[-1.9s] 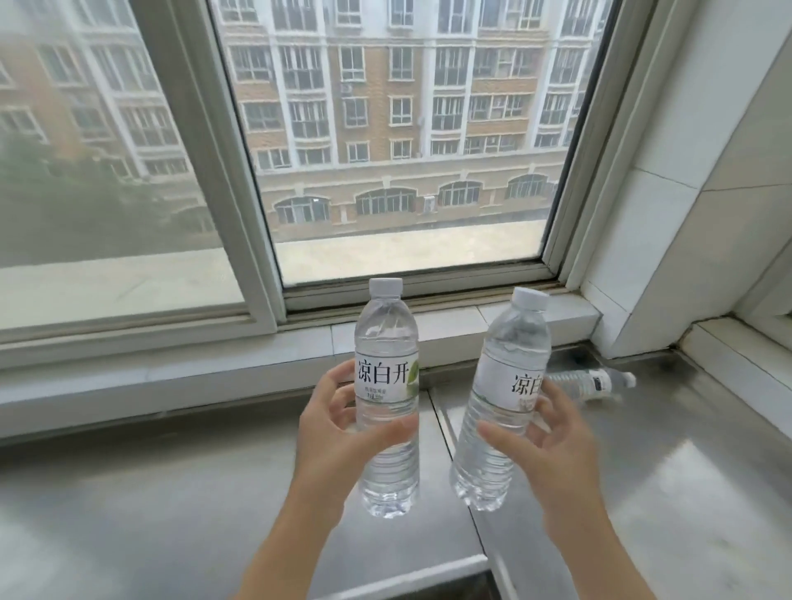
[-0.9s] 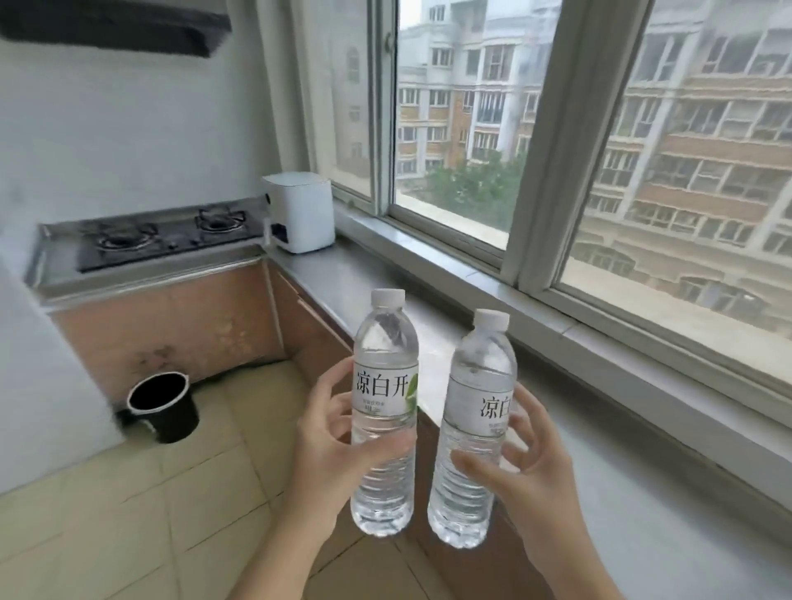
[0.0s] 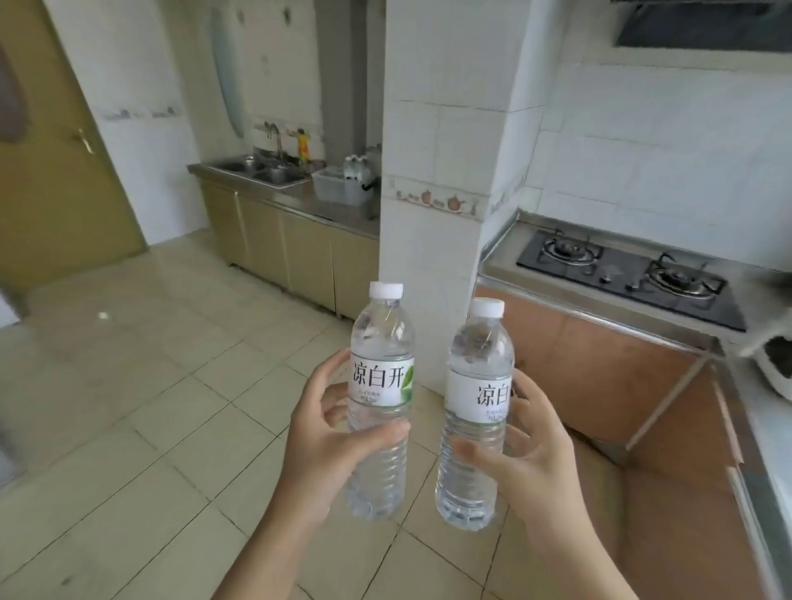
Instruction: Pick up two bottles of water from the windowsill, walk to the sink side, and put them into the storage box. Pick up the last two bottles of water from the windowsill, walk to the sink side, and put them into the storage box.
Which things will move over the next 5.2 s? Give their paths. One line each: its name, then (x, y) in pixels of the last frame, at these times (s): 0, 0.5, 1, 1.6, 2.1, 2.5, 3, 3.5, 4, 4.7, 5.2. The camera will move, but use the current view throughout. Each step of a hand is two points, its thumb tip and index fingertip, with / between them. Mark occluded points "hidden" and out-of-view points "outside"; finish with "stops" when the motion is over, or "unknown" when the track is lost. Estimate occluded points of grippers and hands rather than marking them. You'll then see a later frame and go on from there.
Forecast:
clear water bottle with white cap: (380, 400) (304, 266) (283, 199) (271, 168) (274, 142) (309, 136) (339, 142) (343, 165) (342, 167) (336, 158) (331, 151)
clear water bottle with white cap: (476, 414) (359, 278) (322, 213) (303, 183) (302, 161) (329, 152) (353, 152) (356, 171) (356, 176) (350, 170) (350, 170)
left hand: (411, 441)/(360, 352) (327, 294)/(293, 249) (299, 220)/(274, 191) (283, 183)/(263, 164) (284, 157)/(273, 141) (317, 152)/(308, 135) (345, 154)/(341, 146) (346, 179)/(344, 168) (348, 178)/(345, 172) (338, 160)/(344, 157) (341, 169)/(351, 168)
right hand: (452, 455)/(495, 370) (346, 298)/(371, 254) (317, 233)/(326, 197) (299, 196)/(306, 172) (297, 171)/(307, 153) (323, 161)/(335, 147) (345, 160)/(359, 149) (347, 177)/(360, 169) (347, 180)/(361, 174) (343, 162)/(355, 163) (341, 170)/(354, 174)

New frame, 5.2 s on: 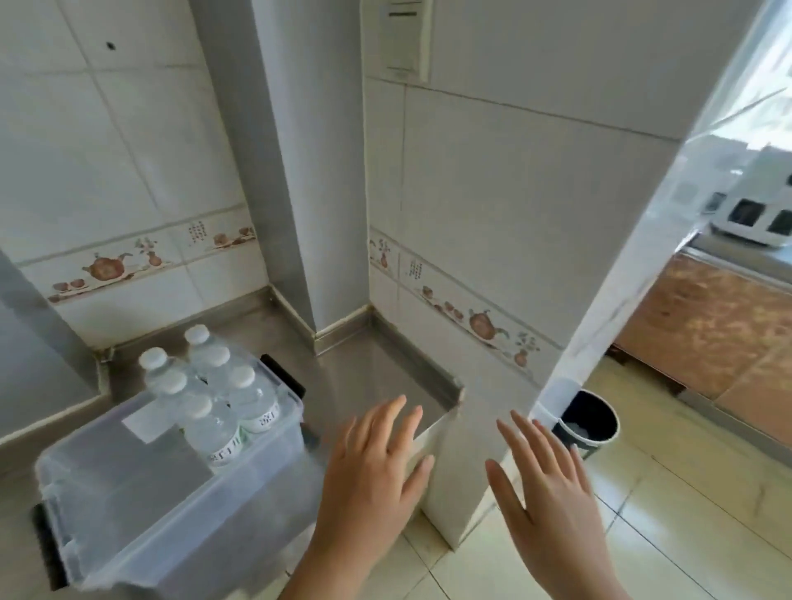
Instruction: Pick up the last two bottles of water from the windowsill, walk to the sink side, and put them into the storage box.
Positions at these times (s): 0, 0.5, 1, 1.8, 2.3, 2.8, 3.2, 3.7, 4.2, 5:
left hand: (427, 455)/(416, 414) outside/(760, 557) outside outside outside unknown
right hand: (490, 463)/(496, 423) outside outside outside unknown

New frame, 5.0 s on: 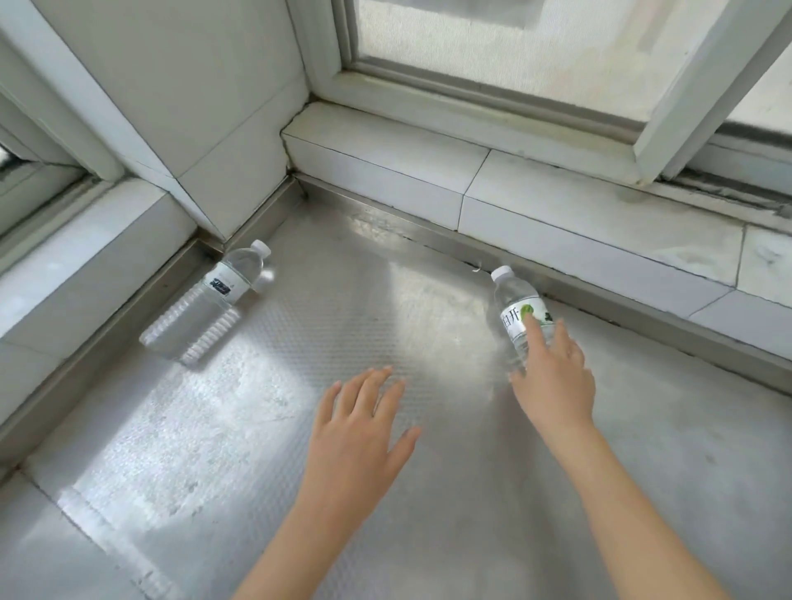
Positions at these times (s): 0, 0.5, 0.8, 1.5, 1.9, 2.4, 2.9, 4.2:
clear water bottle with black-marked label: (207, 303) (207, 303) (207, 303) (204, 302) (85, 386) outside hidden hidden
clear water bottle with green-leaf label: (525, 325) (492, 366) (387, 376) (305, 354) (258, 403) outside hidden hidden
left hand: (411, 424)/(393, 389) (358, 393)/(342, 362) (257, 369)/(241, 320) (208, 319)/(206, 269) (131, 409)/(67, 336) outside unknown
right hand: (523, 369)/(533, 319) (484, 389)/(498, 325) (368, 401)/(392, 329) (289, 375)/(308, 310) (241, 442)/(253, 351) outside unknown

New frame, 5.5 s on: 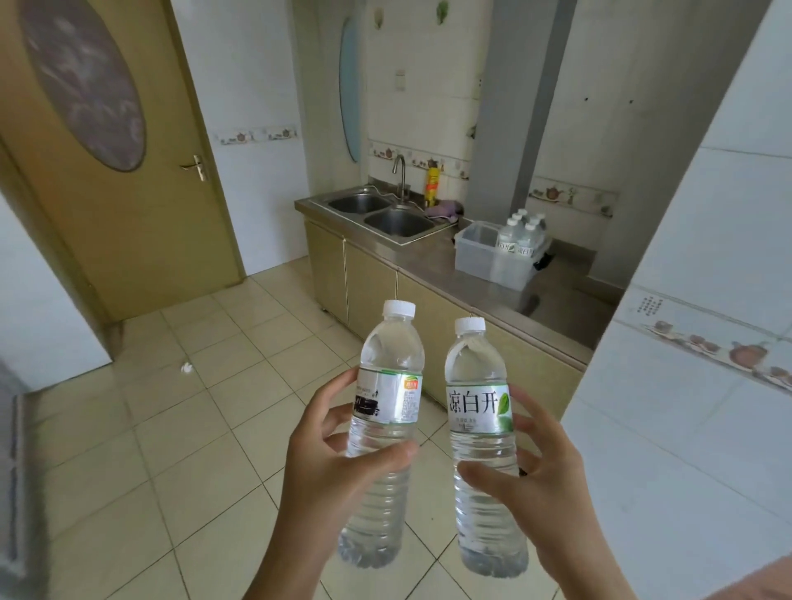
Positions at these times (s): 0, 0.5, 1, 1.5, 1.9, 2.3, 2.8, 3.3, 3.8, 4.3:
clear water bottle with black-marked label: (382, 433) (362, 254) (394, 198) (443, 173) (477, 174) (497, 198) (499, 209) (496, 215) (496, 211) (498, 205)
clear water bottle with green-leaf label: (484, 445) (423, 288) (441, 231) (472, 199) (495, 195) (497, 208) (492, 226) (493, 233) (493, 224) (493, 217)
left hand: (416, 461)/(362, 369) (382, 287)/(355, 245) (408, 230)/(397, 199) (451, 200)/(443, 176) (483, 194)/(481, 179) (503, 215)/(501, 208) (508, 230)/(502, 220) (495, 233)/(507, 219) (496, 230)/(505, 216) (488, 226)/(494, 217)
right hand: (460, 477)/(497, 393) (412, 309)/(433, 260) (428, 246)/(451, 214) (461, 210)/(483, 185) (482, 203)/(510, 184) (482, 215)/(503, 196) (485, 229)/(499, 214) (486, 235)/(502, 223) (489, 227)/(505, 214) (508, 206)/(511, 201)

